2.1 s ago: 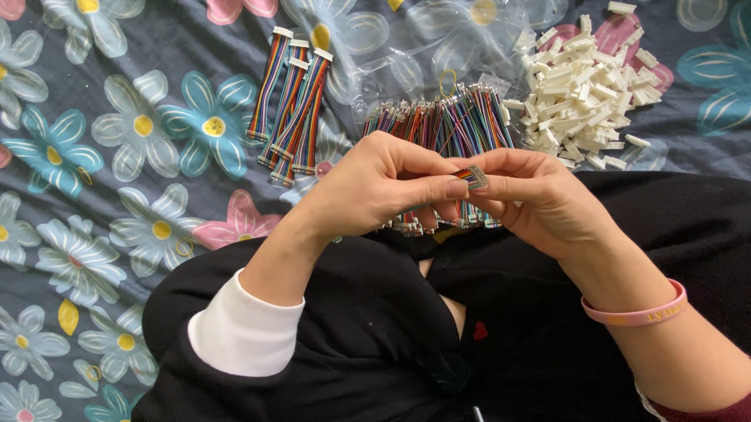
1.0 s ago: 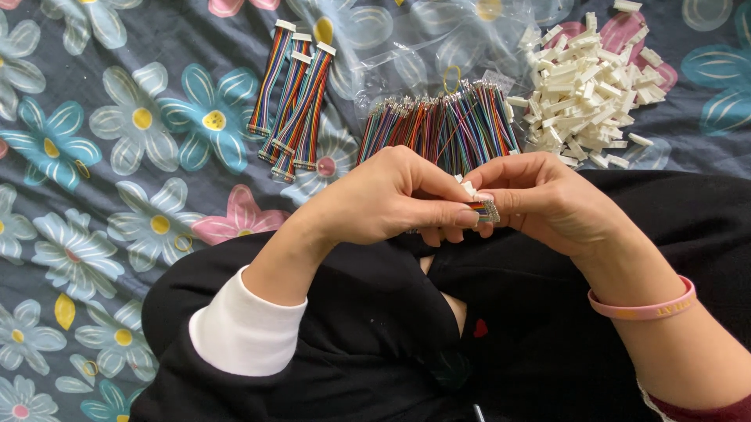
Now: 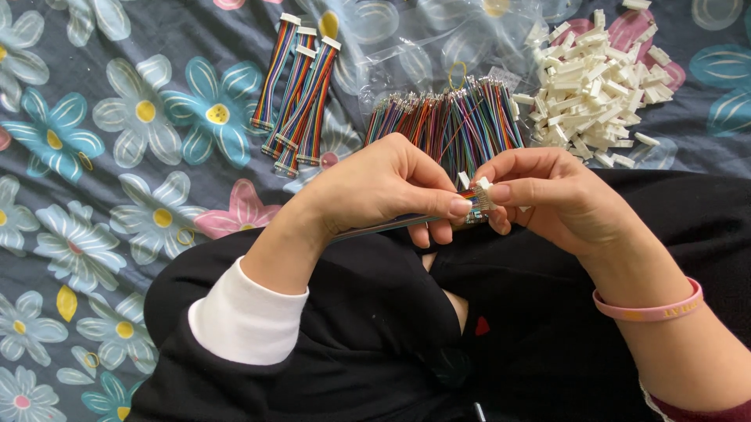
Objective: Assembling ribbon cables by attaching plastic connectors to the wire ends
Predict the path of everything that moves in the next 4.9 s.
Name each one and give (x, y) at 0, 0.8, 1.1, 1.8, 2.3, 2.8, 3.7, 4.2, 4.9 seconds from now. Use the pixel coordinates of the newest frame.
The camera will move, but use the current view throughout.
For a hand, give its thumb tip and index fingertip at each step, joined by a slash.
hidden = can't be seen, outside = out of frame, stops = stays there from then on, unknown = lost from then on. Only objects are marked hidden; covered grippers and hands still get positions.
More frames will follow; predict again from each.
rainbow ribbon cable: (401, 220) (400, 220) (400, 220) (401, 220) (400, 223) (395, 224) (409, 209) (403, 216) (393, 197)
white plastic connector: (485, 190) (482, 188) (481, 189) (477, 188) (469, 189) (460, 198) (471, 178) (466, 181) (463, 187)
left hand: (469, 213)/(458, 226) (467, 212)/(453, 227) (467, 211)/(454, 225) (465, 211)/(451, 224) (460, 211)/(448, 225) (452, 212)/(439, 227) (445, 182)/(443, 200) (443, 186)/(441, 201) (449, 189)/(430, 214)
right hand: (492, 195)/(478, 188) (491, 192)/(477, 185) (491, 192)/(477, 185) (485, 191)/(473, 185) (477, 193)/(467, 186) (458, 201)/(454, 196) (476, 182)/(471, 179) (470, 183)/(463, 183) (464, 190)/(459, 185)

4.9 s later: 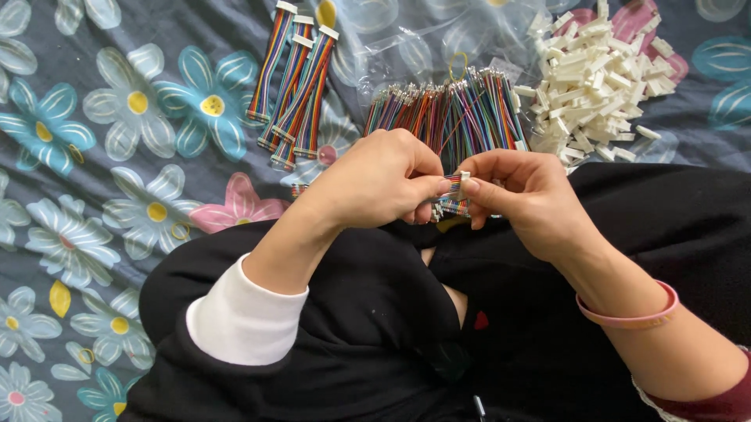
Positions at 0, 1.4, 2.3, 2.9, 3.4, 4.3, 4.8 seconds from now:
rainbow ribbon cable: (393, 193) (397, 187) (281, 76) stops
white plastic connector: (465, 184) (465, 166) (310, 31) stops
rainbow ribbon cable: hidden hidden hidden (440, 156) (489, 86) (428, 126) (438, 207)
left hand: (449, 185)/(430, 211) (450, 182)/(437, 185) (389, 146)/(367, 143) (439, 163)/(430, 182) (486, 148)/(496, 146) (418, 51)/(438, 52) (493, 175)/(473, 205)
right hand: (465, 186)/(459, 181) (469, 165)/(465, 159) (495, 136)/(482, 137) (444, 205)/(436, 228) (482, 156)/(473, 160) (448, 213)/(447, 226) (485, 158)/(479, 149)

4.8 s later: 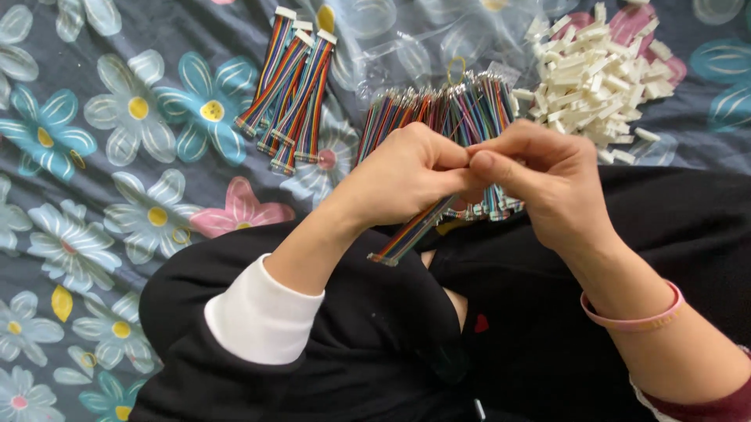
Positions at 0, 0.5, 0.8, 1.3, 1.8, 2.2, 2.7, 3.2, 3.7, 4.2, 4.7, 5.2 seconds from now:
rainbow ribbon cable: (432, 211) (433, 210) (437, 201) (440, 205) (435, 190) (435, 188) (429, 184) (425, 172) (427, 177) (430, 180) (432, 171) (424, 169)
left hand: (486, 180)/(466, 210) (499, 160)/(496, 179) (506, 152)/(494, 182) (507, 162)/(487, 186) (495, 156)/(492, 173) (491, 159)/(489, 170) (486, 161)/(487, 169) (485, 158)/(490, 166) (485, 159)/(488, 167) (486, 160)/(491, 168) (489, 155)/(485, 176) (479, 157)/(474, 180)
right hand: (478, 162)/(473, 153) (508, 131)/(488, 140) (508, 133)/(489, 132) (510, 130)/(494, 140) (517, 125)/(490, 140) (510, 127)/(521, 167) (503, 132)/(489, 149) (496, 134)/(479, 135) (495, 146)/(487, 136) (503, 129)/(484, 130) (482, 172)/(471, 104) (475, 180)/(458, 165)

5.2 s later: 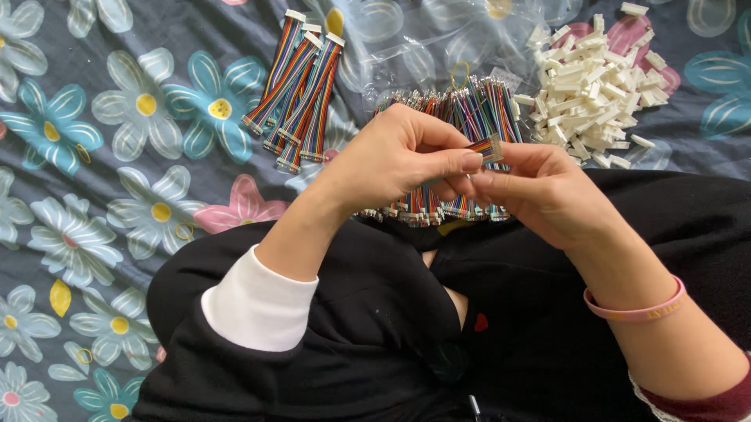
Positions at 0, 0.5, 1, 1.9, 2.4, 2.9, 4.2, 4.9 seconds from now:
rainbow ribbon cable: (428, 171) (428, 193) (401, 204) (396, 209) (394, 211) (397, 213) (397, 194) (392, 188)
white plastic connector: hidden (474, 168) (475, 182) (489, 172) (476, 185) (474, 184) (463, 181) (461, 178)
left hand: (481, 161)/(476, 183) (482, 193)/(483, 206) (459, 199)/(447, 213) (458, 201)/(447, 212) (458, 202)/(447, 212) (459, 200)/(447, 212) (444, 189)/(430, 210) (443, 173)/(444, 195)
right hand: (476, 183)/(460, 169) (487, 176)/(473, 171) (486, 184)/(466, 174) (494, 170)/(485, 166) (485, 186)/(472, 180) (481, 185)/(467, 176) (462, 190)/(457, 179) (457, 186)/(456, 175)

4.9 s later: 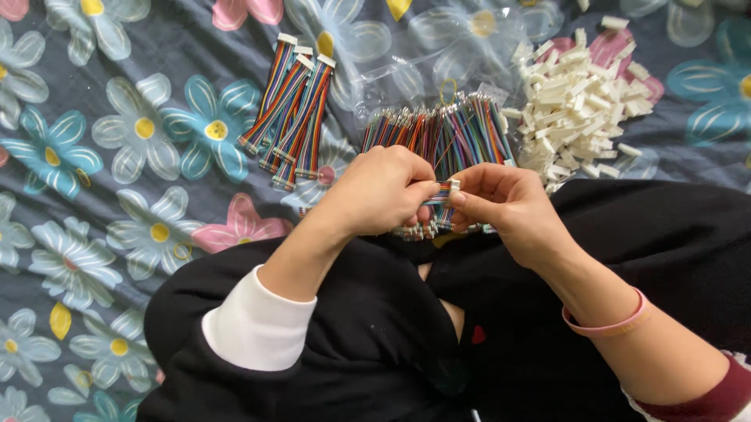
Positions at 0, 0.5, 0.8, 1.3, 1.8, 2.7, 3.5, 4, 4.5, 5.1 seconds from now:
rainbow ribbon cable: (387, 202) (284, 120) stops
white plastic connector: (454, 190) (304, 74) stops
rainbow ribbon cable: hidden hidden hidden hidden (396, 183) (460, 128) (407, 161) (428, 252) (433, 248) (432, 248)
handful of white plastic connectors: hidden hidden (583, 92) (623, 111) (513, 211) (492, 236) (489, 248) (532, 215) (516, 220) (519, 216)
left hand: (436, 185)/(438, 207) (410, 151)/(398, 147) (437, 185)/(409, 175) (390, 197)/(383, 190) (382, 196)/(381, 209) (456, 184)/(467, 183) (419, 120)/(434, 127) (477, 216)/(488, 220) (482, 207)/(485, 221) (482, 207)/(490, 218)
right hand: (451, 198)/(449, 186) (549, 138)/(566, 94) (562, 102)/(574, 89) (637, 55)/(620, 85) (475, 170)/(462, 181) (447, 219)/(449, 221) (438, 236)/(441, 243) (486, 177)/(453, 189) (475, 173)/(458, 182) (477, 168)/(480, 198)

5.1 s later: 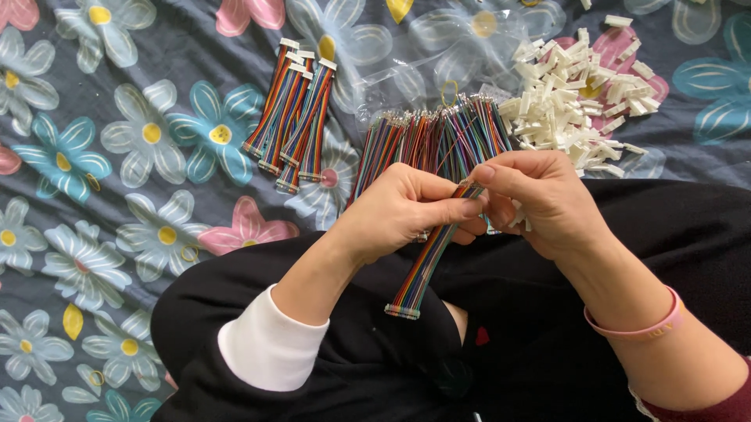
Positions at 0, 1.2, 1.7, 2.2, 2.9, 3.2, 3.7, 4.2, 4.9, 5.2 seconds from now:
rainbow ribbon cable: (433, 249) (425, 233) (423, 217) (420, 213) (419, 211) (418, 212) (414, 221) (411, 222) (400, 236) (400, 232)
handful of white plastic connectors: (520, 216) (513, 214) (513, 212) (510, 212) (502, 197) (506, 201) (512, 209) (522, 205) stops
white plastic connector: hidden hidden hidden hidden hidden hidden (467, 179) (472, 184) (477, 202) (483, 190)
left hand: (482, 208)/(491, 218) (483, 186)/(489, 196) (473, 178)/(473, 190) (473, 174)/(482, 182) (473, 178)/(480, 183) (472, 184)/(479, 189) (474, 209)/(481, 211) (466, 214)/(472, 219) (459, 226)/(453, 242) (461, 216)/(460, 229)
right hand: (478, 168)/(481, 198) (480, 155)/(472, 163) (487, 149)/(470, 162) (487, 155)/(474, 160) (484, 161)/(463, 155) (484, 174)/(464, 157) (479, 189)/(463, 183) (484, 195)/(471, 185) (486, 201)/(469, 194) (489, 190)/(473, 184)

